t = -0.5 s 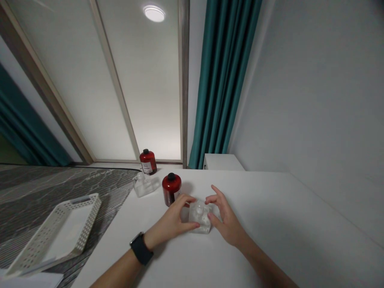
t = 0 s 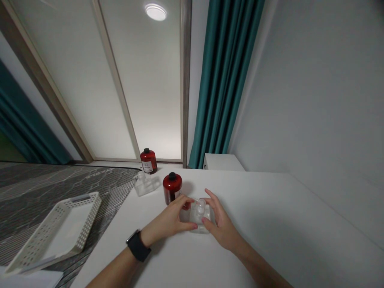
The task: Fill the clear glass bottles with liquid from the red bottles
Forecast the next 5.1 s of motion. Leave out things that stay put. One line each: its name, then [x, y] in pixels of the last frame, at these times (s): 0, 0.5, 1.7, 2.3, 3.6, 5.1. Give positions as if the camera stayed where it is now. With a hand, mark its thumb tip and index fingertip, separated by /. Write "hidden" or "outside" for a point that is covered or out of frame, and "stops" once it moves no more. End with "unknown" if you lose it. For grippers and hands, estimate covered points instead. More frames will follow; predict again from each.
clear pump top with tube: [202, 208] [202, 208] [202, 206] [207, 201] [219, 194] [220, 197]
right hand: [202, 217]/[205, 191] [201, 218]/[203, 191] [203, 215]/[204, 193] [204, 208]/[208, 189] [217, 197]/[223, 186] [219, 195]/[222, 187]

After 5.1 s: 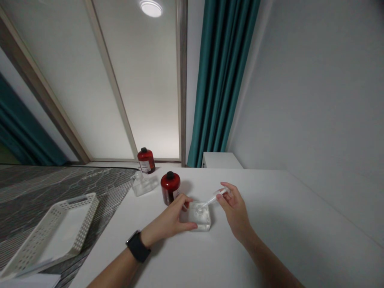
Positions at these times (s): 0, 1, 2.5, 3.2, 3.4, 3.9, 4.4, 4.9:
clear square glass bottle: [199, 217] [200, 216] [204, 206] [209, 191] [210, 188] stops
clear pump top with tube: [218, 194] [230, 190] stops
red bottle with white label: [170, 188] [170, 188] [170, 188] [172, 186] [172, 187] [190, 204] [195, 204] [197, 211]
black bottle cap: [170, 175] [170, 175] [170, 175] [171, 174] [172, 174] [195, 190] [199, 193] [203, 196]
left hand: [195, 226]/[193, 206] [194, 225]/[193, 206] [176, 202]/[178, 196] [180, 190]/[170, 176] [180, 191]/[172, 178] [201, 216]/[195, 193] [199, 213]/[193, 191] [198, 225]/[198, 197]
right hand: [217, 193]/[220, 184] [227, 189]/[228, 184] [205, 218]/[204, 193] [212, 194]/[216, 177] [219, 190]/[218, 177] [186, 186]/[180, 179] [200, 189]/[195, 180] [208, 197]/[200, 189]

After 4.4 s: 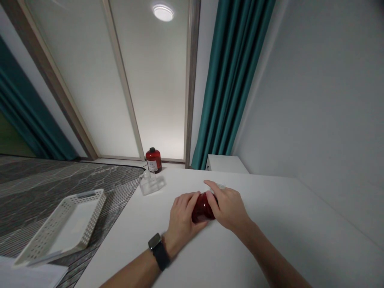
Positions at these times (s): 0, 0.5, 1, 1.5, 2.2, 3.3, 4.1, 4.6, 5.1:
red bottle with white label: [202, 208] [204, 215] [199, 209] [199, 208] [199, 208] [200, 209] [199, 208] [195, 203] [196, 205]
black bottle cap: [207, 196] [212, 200] [216, 204] [215, 203] [215, 203] [217, 205] [219, 200] [225, 195] [241, 188]
left hand: [206, 217]/[202, 194] [205, 230]/[206, 200] [200, 221]/[200, 195] [200, 221]/[199, 195] [199, 221]/[199, 195] [199, 223]/[200, 196] [199, 221]/[199, 194] [202, 217]/[194, 190] [200, 218]/[197, 193]
right hand: [209, 193]/[204, 183] [217, 202]/[208, 192] [216, 205]/[213, 202] [217, 208]/[213, 197] [216, 207]/[212, 196] [214, 207]/[209, 199] [217, 204]/[213, 198] [226, 195]/[226, 192] [240, 190]/[240, 184]

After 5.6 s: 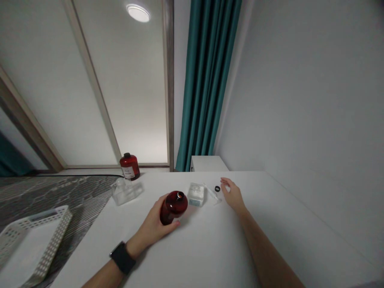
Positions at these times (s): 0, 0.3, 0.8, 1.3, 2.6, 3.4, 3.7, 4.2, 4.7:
clear square glass bottle: [196, 194] [196, 194] [196, 194] [196, 194] [196, 197] [190, 203] [192, 204] stops
red bottle with white label: [173, 207] [170, 207] [172, 213] [164, 211] [169, 207] [168, 211] [168, 212] [166, 208] [165, 208]
left hand: [178, 220]/[174, 196] [178, 219]/[173, 194] [168, 222]/[174, 193] [167, 210]/[164, 190] [176, 214]/[171, 191] [174, 220]/[173, 194] [176, 223]/[174, 196] [173, 218]/[171, 194] [166, 222]/[168, 195]
right hand: [221, 185]/[220, 180] [204, 192]/[203, 183] [189, 210]/[180, 201] [187, 218]/[170, 211] [191, 203]/[197, 189] [185, 212]/[192, 191] [183, 215]/[193, 189] [184, 214]/[193, 190] [186, 215]/[195, 186]

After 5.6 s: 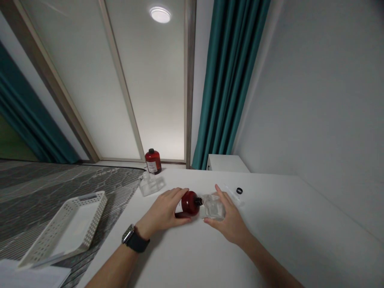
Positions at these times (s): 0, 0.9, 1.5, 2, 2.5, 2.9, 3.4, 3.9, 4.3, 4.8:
clear square glass bottle: [214, 206] [215, 207] [217, 207] [214, 206] [211, 206] [210, 204] [209, 200] stops
left hand: [189, 218]/[191, 191] [190, 216]/[192, 190] [191, 216]/[192, 189] [188, 217]/[188, 191] [187, 219]/[184, 193] [186, 219]/[183, 193] stops
right hand: [206, 218]/[214, 185] [208, 218]/[214, 185] [210, 218]/[216, 193] [208, 218]/[213, 192] [206, 218]/[209, 191] [206, 217]/[207, 189] [205, 214]/[204, 187] [204, 212]/[203, 184] stops

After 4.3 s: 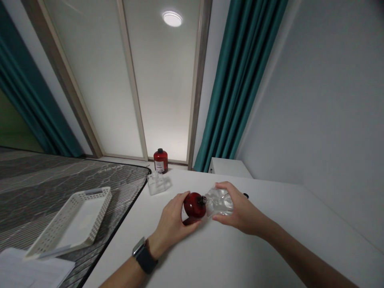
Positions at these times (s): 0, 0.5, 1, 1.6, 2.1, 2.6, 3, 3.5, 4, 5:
right hand: [216, 215]/[214, 187] [215, 215]/[213, 187] [215, 214]/[212, 186] [214, 213]/[211, 186] [213, 214]/[210, 186] [212, 213]/[209, 184] stops

